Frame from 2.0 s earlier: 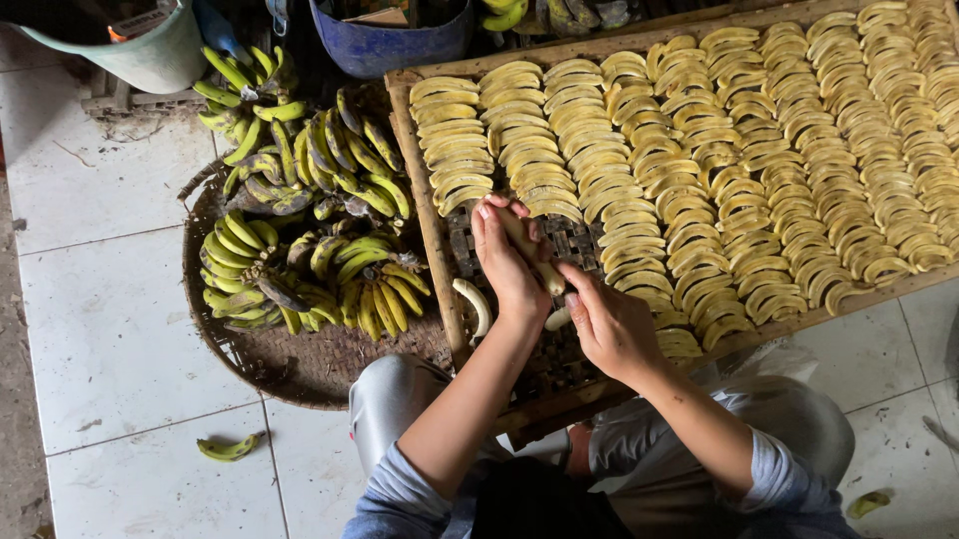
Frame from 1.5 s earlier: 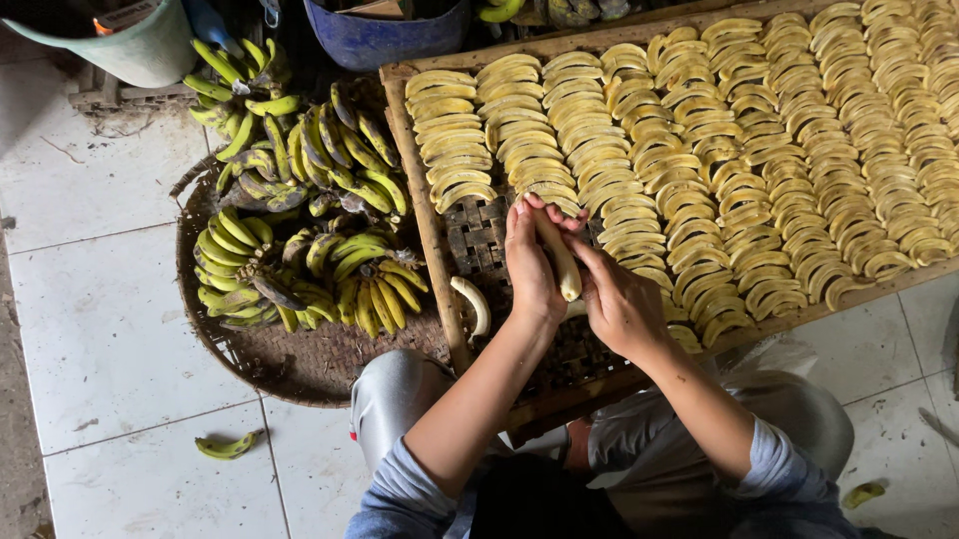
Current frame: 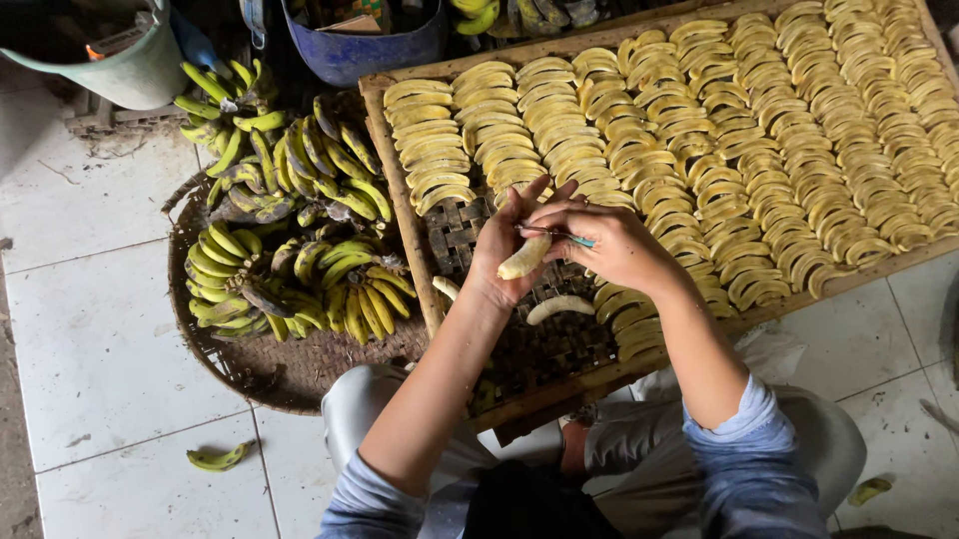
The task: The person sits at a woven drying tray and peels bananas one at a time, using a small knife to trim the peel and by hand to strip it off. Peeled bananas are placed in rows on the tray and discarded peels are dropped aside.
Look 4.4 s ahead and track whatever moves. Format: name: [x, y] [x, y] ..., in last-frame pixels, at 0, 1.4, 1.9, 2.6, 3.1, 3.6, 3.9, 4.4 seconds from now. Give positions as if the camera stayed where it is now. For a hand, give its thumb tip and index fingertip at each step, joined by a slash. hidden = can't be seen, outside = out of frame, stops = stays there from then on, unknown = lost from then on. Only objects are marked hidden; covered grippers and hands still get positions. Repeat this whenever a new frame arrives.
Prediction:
small knife with turquoise handle: [562, 235] [548, 188] [564, 214] [495, 195] [486, 195] [480, 180] [477, 194] [427, 176]
peeled banana: [524, 258] [444, 201] [447, 201] [437, 195] [436, 192] [442, 195] [455, 203] [445, 205]
thin banana slice: hidden [544, 220] [550, 226] [481, 179] [478, 186] [476, 180] hidden hidden
left hand: [511, 185]/[554, 169] [416, 151]/[427, 140] [418, 153]/[428, 143] [402, 138]/[411, 132] [395, 135]/[404, 126] [400, 139]/[408, 132] [414, 147]/[425, 134] [333, 138]/[300, 142]
right hand: [549, 253]/[535, 228] [524, 204]/[528, 202] [543, 227]/[557, 210] [470, 161]/[471, 165] [459, 168]/[468, 170] [444, 179]/[466, 163] [453, 170]/[449, 180] [416, 202]/[410, 195]

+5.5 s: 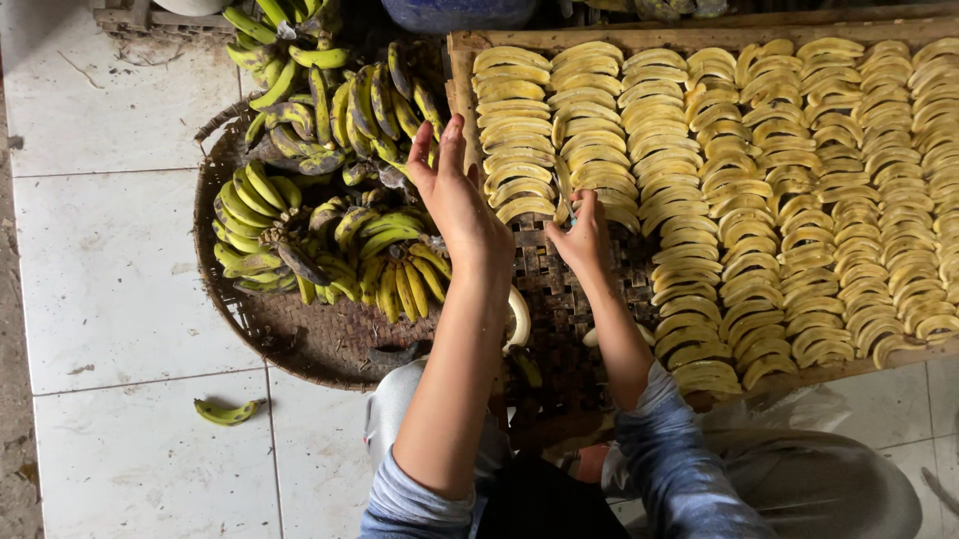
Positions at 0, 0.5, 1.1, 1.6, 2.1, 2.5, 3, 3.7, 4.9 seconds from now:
small knife with turquoise handle: [571, 214] [559, 207] [544, 196] [558, 282] [675, 392] [702, 517] outside hidden [712, 317]
peeled banana: [520, 316] [520, 316] [520, 316] [543, 324] [623, 362] [668, 436] outside outside [595, 299]
left hand: [451, 134]/[431, 126] [454, 135]/[438, 123] [452, 130]/[437, 119] [545, 166]/[531, 147] [597, 311]/[597, 283] [607, 384]/[622, 362] [663, 493]/[678, 467] outside [613, 231]/[655, 230]
right hand: [542, 214]/[576, 180] [539, 214]/[568, 182] [509, 205]/[539, 196] [529, 285]/[550, 277] [640, 388]/[633, 360] [717, 532]/[716, 484] outside outside [666, 334]/[668, 285]

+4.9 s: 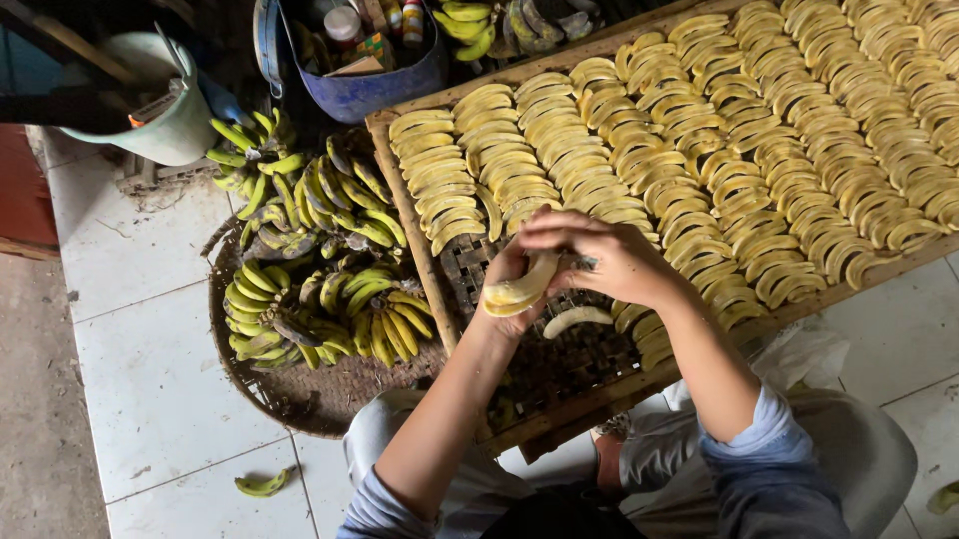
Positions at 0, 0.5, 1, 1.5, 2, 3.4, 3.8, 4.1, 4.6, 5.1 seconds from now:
small knife with turquoise handle: [577, 262] [571, 216] [555, 218] [556, 230] [571, 230] hidden hidden [651, 302] [580, 234] [479, 286]
peeled banana: [523, 286] [478, 268] [484, 266] [483, 269] [487, 272] [534, 244] stops
peeled banana: [577, 316] [577, 316] [577, 316] [577, 316] [577, 316] [577, 316] [577, 316] [574, 322] [543, 224] [421, 228]
left hand: [520, 223]/[555, 212] [451, 230]/[466, 215] [462, 225]/[477, 214] [461, 225]/[478, 215] [466, 225]/[479, 215] [476, 211]/[470, 202] [474, 210]/[469, 202] [429, 214]/[425, 203] [471, 190]/[458, 168] [347, 206]/[365, 182]
right hand: [550, 289]/[527, 245] [547, 238]/[547, 226] [529, 225]/[536, 219] [535, 234]/[549, 213] [541, 236]/[563, 210] [540, 251]/[564, 230] [550, 255]/[577, 236] [584, 334]/[573, 306] [549, 229]/[549, 232] [492, 293]/[480, 259]

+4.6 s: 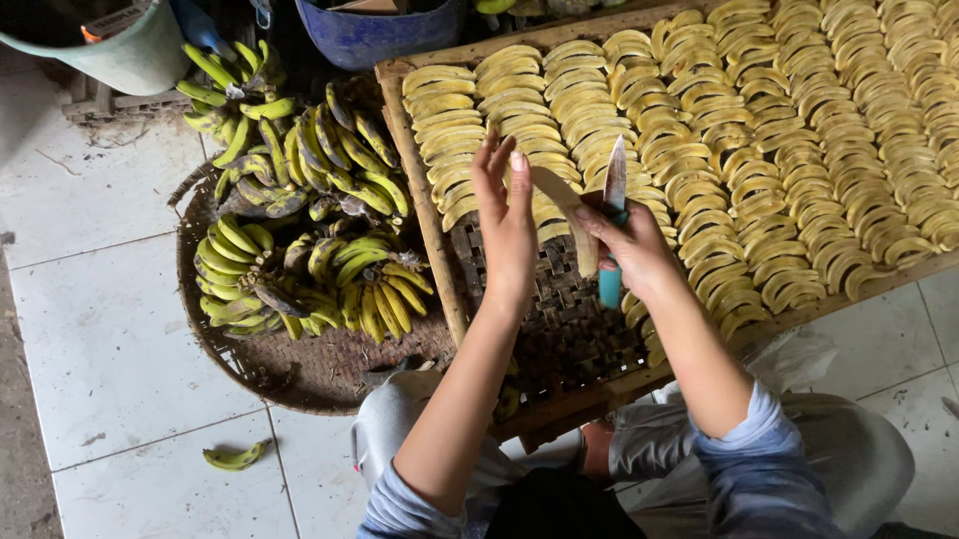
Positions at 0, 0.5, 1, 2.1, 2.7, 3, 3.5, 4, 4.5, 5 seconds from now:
small knife with turquoise handle: [613, 225] [517, 278] [513, 259] hidden hidden hidden [509, 201] [492, 209] [509, 208] [521, 202]
peeled banana: [571, 210] [449, 202] [438, 194] [497, 207] [516, 213] [505, 202] [482, 232] [397, 201] [412, 200] [423, 196]
left hand: [514, 167]/[496, 139] [375, 172]/[396, 145] [377, 158]/[400, 153] [455, 155]/[471, 159] [490, 155]/[513, 153] [480, 148]/[518, 122] [455, 151]/[499, 135] [343, 178]/[356, 149] [363, 171]/[376, 145] [377, 137]/[385, 114]
right hand: [581, 217]/[578, 219] [531, 287]/[520, 247] [524, 269]/[515, 233] [517, 207]/[503, 172] [533, 190]/[517, 159] [532, 164]/[520, 127] [512, 209]/[484, 189] [470, 224]/[476, 215] [484, 229]/[505, 205] [487, 194]/[495, 191]

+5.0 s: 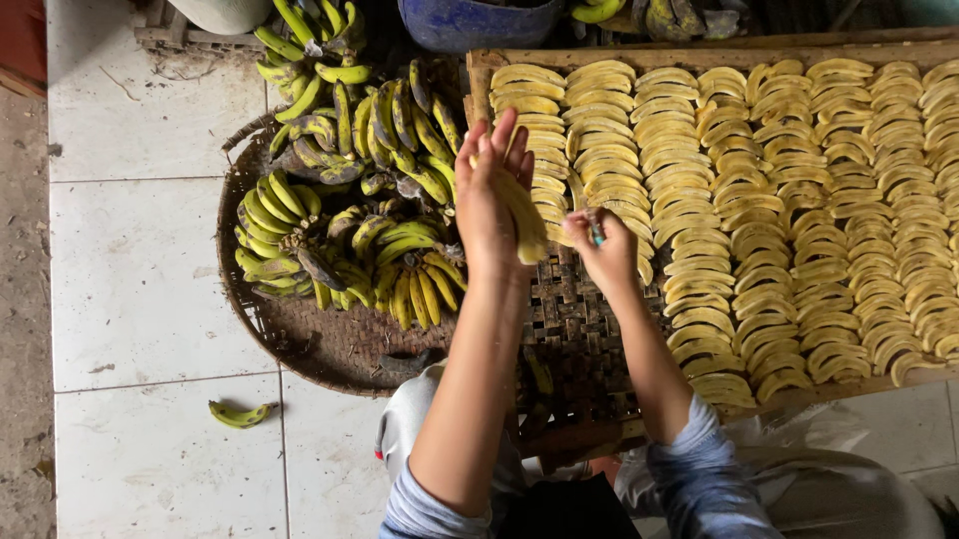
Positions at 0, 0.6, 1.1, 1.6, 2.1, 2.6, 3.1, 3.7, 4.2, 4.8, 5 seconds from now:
small knife with turquoise handle: [595, 231] [548, 241] [572, 252] [584, 341] [705, 318] [738, 343] [703, 374] [777, 399] [857, 407] [757, 369] [727, 357]
peeled banana: [521, 214] [545, 258] [543, 249] [552, 259] stops
small green banana with dark patches: [538, 371] [538, 371] [538, 371] [570, 340] [674, 310] [699, 329] [698, 331] [716, 349] [681, 308] stops
left hand: [475, 138]/[484, 114] [448, 131]/[434, 112] [459, 135]/[451, 120] [541, 141]/[545, 134] [673, 362]/[651, 298] [703, 355]/[692, 309] [677, 307]/[689, 305] [701, 337]/[697, 325] [683, 306]/[687, 286] [693, 316]/[688, 302] [676, 303]/[685, 308]
right hand: [562, 215]/[568, 213] [529, 257]/[534, 246] [540, 259]/[562, 247] [559, 354]/[583, 336] [670, 311]/[677, 301] [721, 308]/[718, 318] [726, 329]/[704, 335] [742, 374]/[767, 334] [826, 384]/[821, 351] [744, 366]/[763, 336] [730, 368]/[747, 338]

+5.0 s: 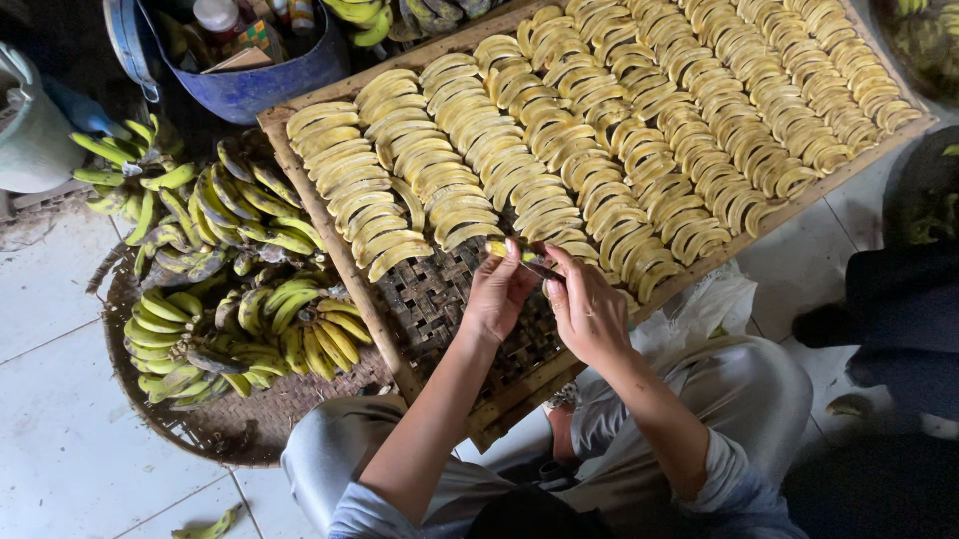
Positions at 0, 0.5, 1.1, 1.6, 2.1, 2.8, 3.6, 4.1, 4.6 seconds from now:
small knife with turquoise handle: [545, 271] [549, 259] [675, 277] [759, 289] [681, 287] [553, 284] [572, 288] [559, 295] [560, 284]
small green banana with dark patches: [511, 252] [518, 257] [550, 267] [562, 292] [562, 279] [531, 257] [533, 266] [512, 274] [511, 282]
left hand: [511, 244]/[525, 245] [528, 264]/[522, 246] [537, 263]/[550, 254] [557, 284]/[566, 275] [545, 273]/[555, 269] [523, 254]/[537, 250] [518, 263]/[519, 256] [495, 279]/[505, 270] [487, 270]/[502, 270]
right hand: [552, 279]/[553, 247] [557, 267]/[562, 242] [580, 292]/[572, 280] [763, 279]/[765, 298] [657, 291]/[660, 265] [563, 268]/[562, 259] [531, 285]/[537, 266] [525, 295]/[523, 283] [529, 282]/[528, 275]

